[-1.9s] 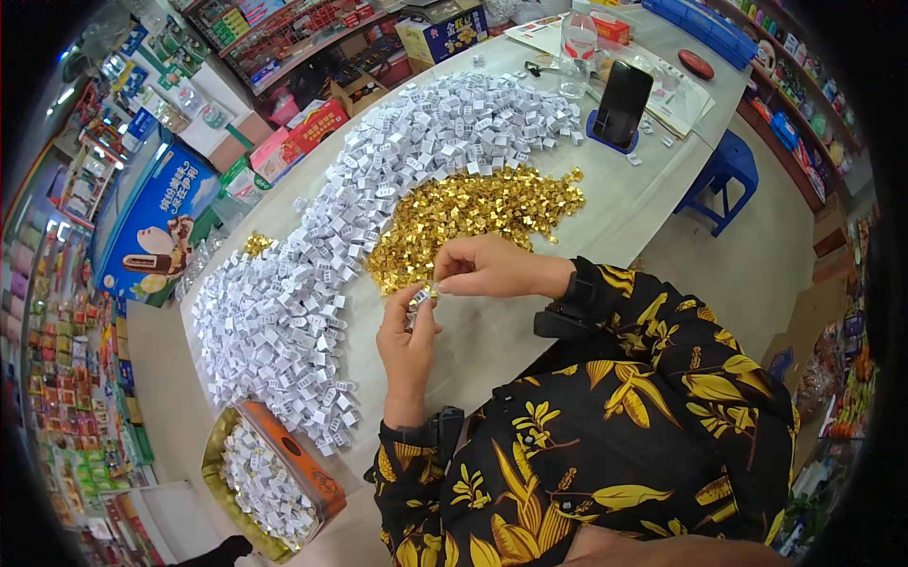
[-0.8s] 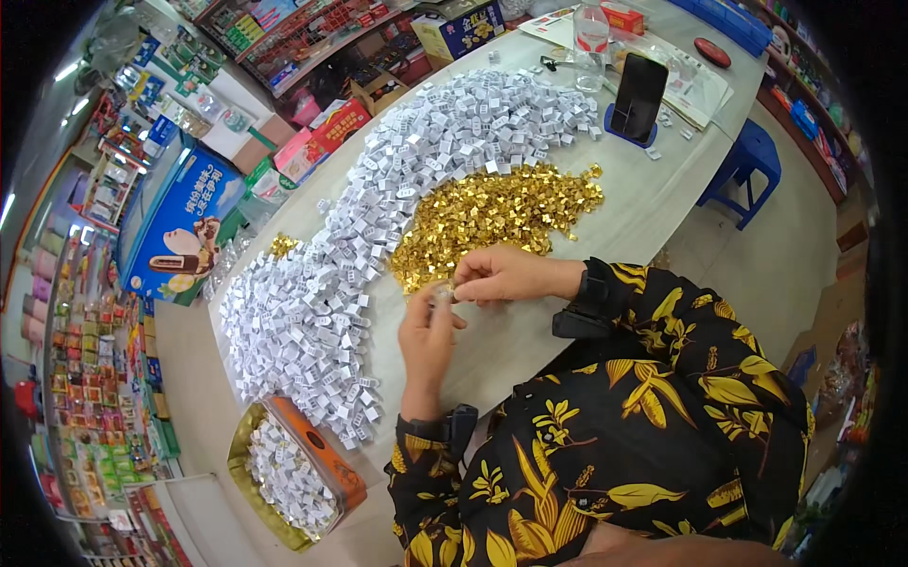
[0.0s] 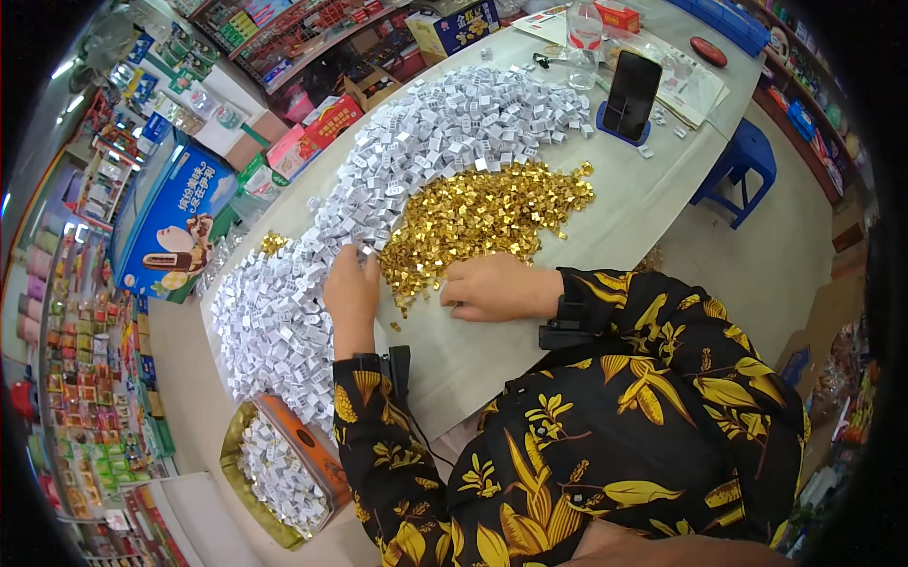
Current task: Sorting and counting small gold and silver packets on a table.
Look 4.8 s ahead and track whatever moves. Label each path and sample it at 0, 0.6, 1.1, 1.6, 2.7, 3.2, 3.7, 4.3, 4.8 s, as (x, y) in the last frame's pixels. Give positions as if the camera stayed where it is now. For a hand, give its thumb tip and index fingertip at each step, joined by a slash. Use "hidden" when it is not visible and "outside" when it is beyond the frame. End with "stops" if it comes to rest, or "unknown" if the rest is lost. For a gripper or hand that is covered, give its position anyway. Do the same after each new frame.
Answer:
small white plastic piece: (365, 254) (428, 293) (453, 295) (472, 303) (450, 294) (452, 294) (456, 297) (455, 294) (421, 287)
left hand: (373, 257)/(356, 249) (415, 292)/(417, 280) (459, 304)/(448, 279) (474, 314)/(466, 295) (454, 303)/(452, 285) unknown
right hand: (462, 309)/(457, 299) (468, 296)/(468, 288) (463, 292)/(468, 294) (483, 300)/(488, 305) (469, 298)/(462, 290) (475, 298)/(472, 296) (469, 292)/(465, 288) (468, 291)/(470, 294) (472, 267)/(472, 267)

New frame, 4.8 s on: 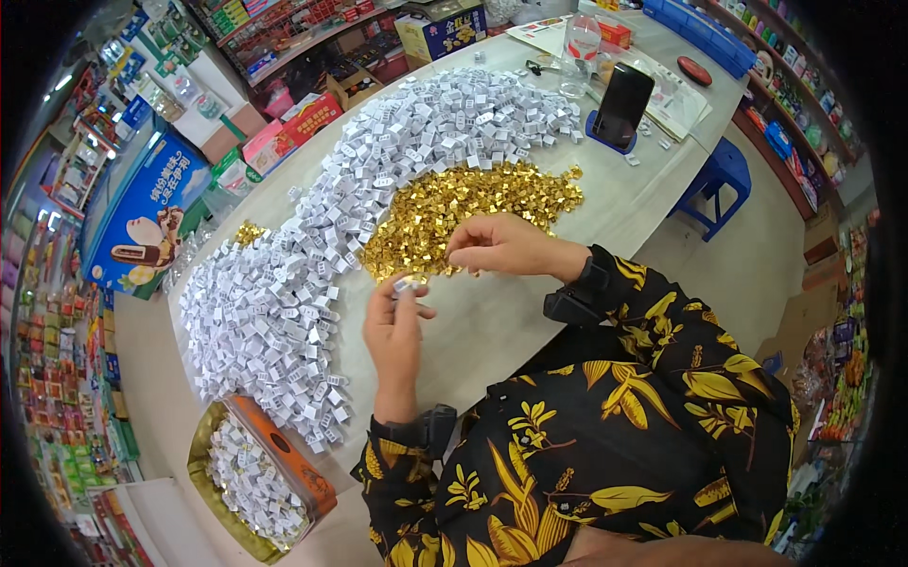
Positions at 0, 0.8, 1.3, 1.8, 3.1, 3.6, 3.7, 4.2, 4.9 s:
small white plastic piece: (403, 285) (423, 291) (428, 300) (436, 293) hidden hidden hidden hidden hidden
small white plastic piece: hidden hidden hidden hidden (335, 379) (369, 341) (404, 317) (422, 300) (430, 297)
left hand: (416, 293)/(409, 276) (433, 298)/(426, 283) (441, 302)/(439, 287) (440, 304)/(439, 283) (333, 386)/(321, 374) (378, 348)/(367, 340) (408, 325)/(397, 314) (431, 306)/(424, 289) (432, 308)/(427, 287)
right hand: (456, 265)/(455, 265) (448, 268)/(447, 269) (442, 289)/(436, 280) (452, 286)/(450, 287) (473, 286)/(471, 279) (471, 293)/(470, 283) (471, 294)/(471, 284) (442, 290)/(441, 291) (442, 298)/(446, 300)

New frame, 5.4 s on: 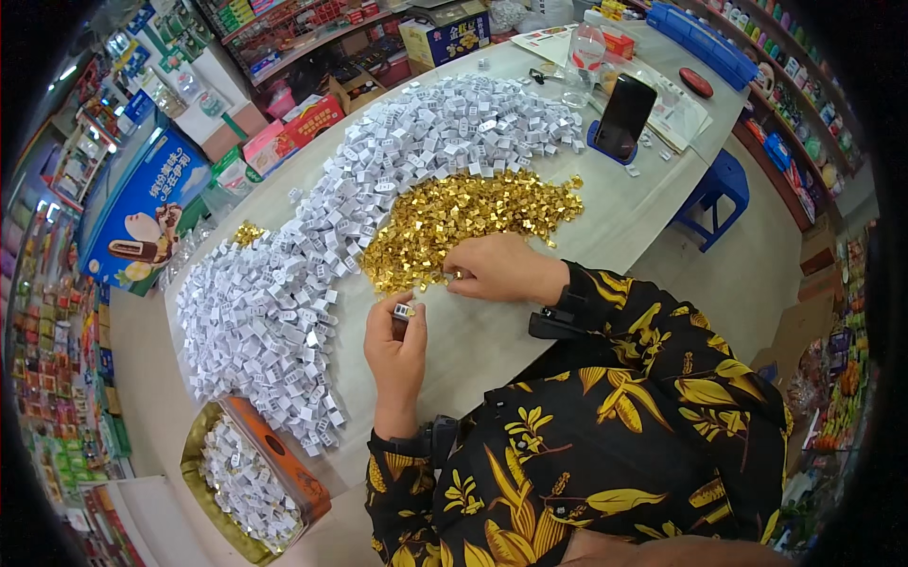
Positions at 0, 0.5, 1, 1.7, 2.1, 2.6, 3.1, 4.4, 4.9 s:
small white plastic piece: (403, 310) (415, 302) (428, 311) (433, 307) (424, 305) (372, 318) hidden hidden hidden
left hand: (418, 309)/(407, 301) (424, 312)/(415, 297) (430, 319)/(428, 304) (434, 319)/(432, 296) (429, 317)/(425, 293) (355, 300)/(365, 291) (340, 305)/(326, 305) (448, 315)/(450, 308) (438, 311)/(437, 295)
right hand: (458, 286)/(458, 273) (446, 287)/(447, 282) (442, 303)/(434, 297) (444, 302)/(449, 308) (439, 301)/(439, 308) (475, 289)/(471, 280) (477, 288)/(472, 281) (441, 300)/(433, 296) (447, 290)/(441, 293)

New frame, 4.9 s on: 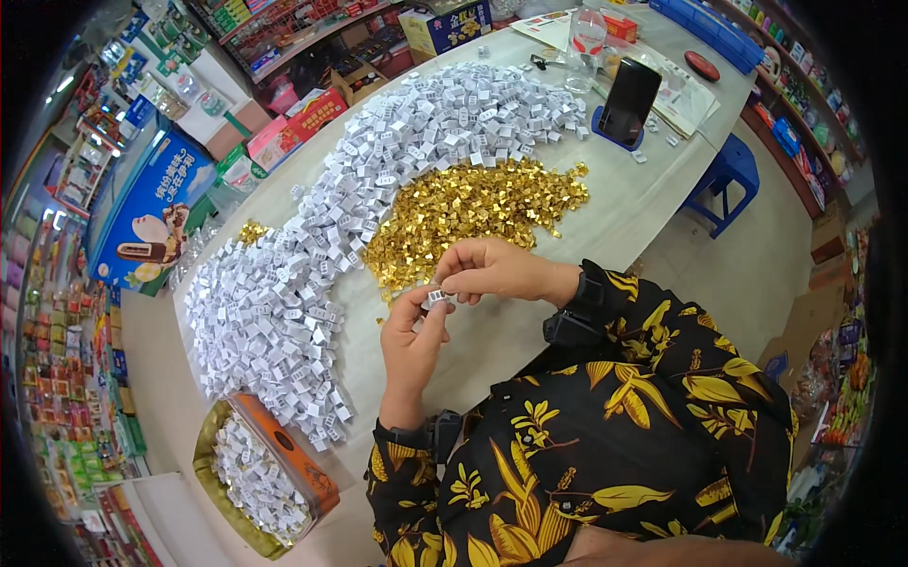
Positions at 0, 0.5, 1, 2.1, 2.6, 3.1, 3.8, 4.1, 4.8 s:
small white plastic piece: (437, 296) (441, 297) (387, 299) (437, 299) (406, 288) hidden hidden hidden hidden
small white plastic piece: hidden hidden hidden hidden hidden hidden (358, 302) (436, 289) (435, 293)
left hand: (441, 305)/(439, 289) (441, 304)/(437, 286) (401, 295)/(394, 287) (438, 303)/(435, 284) (406, 293)/(417, 279) (320, 304)/(329, 297) (364, 309)/(353, 299) (435, 300)/(426, 278) (441, 302)/(437, 284)
right hand: (449, 285)/(443, 287) (452, 299)/(457, 297) (445, 298)/(445, 280) (450, 296)/(452, 288) (471, 285)/(469, 277) (480, 286)/(479, 276) (470, 288)/(467, 281) (451, 286)/(445, 279) (458, 293)/(451, 288)

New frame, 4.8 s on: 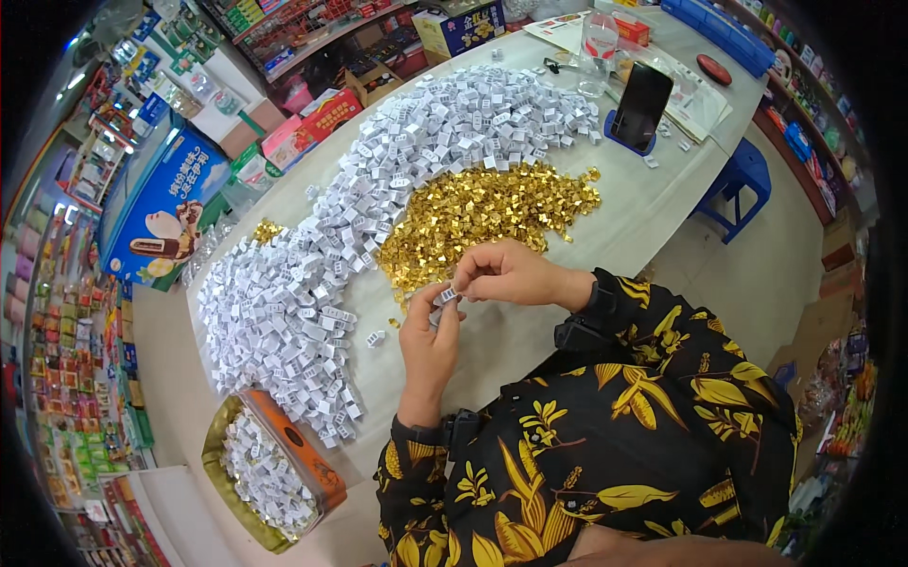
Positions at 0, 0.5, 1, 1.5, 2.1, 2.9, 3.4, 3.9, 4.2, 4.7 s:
small white plastic piece: (447, 295) (462, 306) (415, 303) (426, 303) (447, 299) (248, 395) hidden hidden hidden hidden
small white plastic piece: (376, 337) (376, 337) (376, 337) (376, 337) (376, 337) (376, 337) (376, 337) (358, 311) (392, 310) (413, 313)
left hand: (452, 304)/(449, 286) (463, 314)/(459, 296) (433, 302)/(424, 292) (439, 303)/(423, 294) (450, 313)/(444, 292) (270, 412)/(251, 401) (372, 351)/(359, 337) (362, 323)/(352, 310) (391, 316)/(386, 303) (416, 318)/(412, 304)
right hand: (469, 295)/(463, 290) (477, 304)/(477, 301) (456, 279)/(454, 272) (466, 284)/(466, 276) (457, 295)/(457, 292) (465, 302)/(463, 290) (455, 302)/(446, 288) (402, 325)/(396, 310) (412, 303)/(403, 298) (439, 312)/(427, 307)

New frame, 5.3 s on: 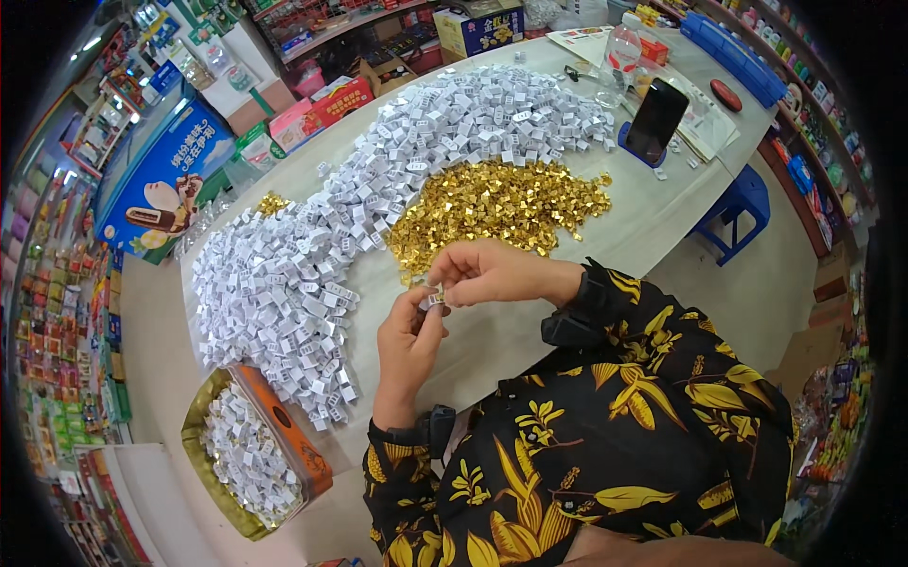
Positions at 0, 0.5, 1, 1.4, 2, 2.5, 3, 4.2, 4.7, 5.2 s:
small white plastic piece: (434, 299) (434, 301) (436, 302) (388, 293) (415, 292) (435, 295) (434, 304) (432, 293) (426, 291) (440, 295)
left hand: (436, 308)/(435, 290) (438, 310)/(434, 290) (439, 308)/(437, 292) (407, 299)/(400, 284) (424, 301)/(411, 282) (435, 306)/(431, 289) (440, 307)/(438, 292) (431, 302)/(428, 286) (426, 299)/(423, 285) (440, 302)/(437, 283)
right hand: (450, 300)/(440, 294) (452, 297)/(445, 296) (446, 300)/(451, 302) (459, 269)/(458, 265) (458, 268)/(458, 260) (442, 279)/(440, 278) (431, 291)/(428, 284) (457, 235)/(443, 255) (491, 281)/(486, 272) (462, 298)/(455, 289)

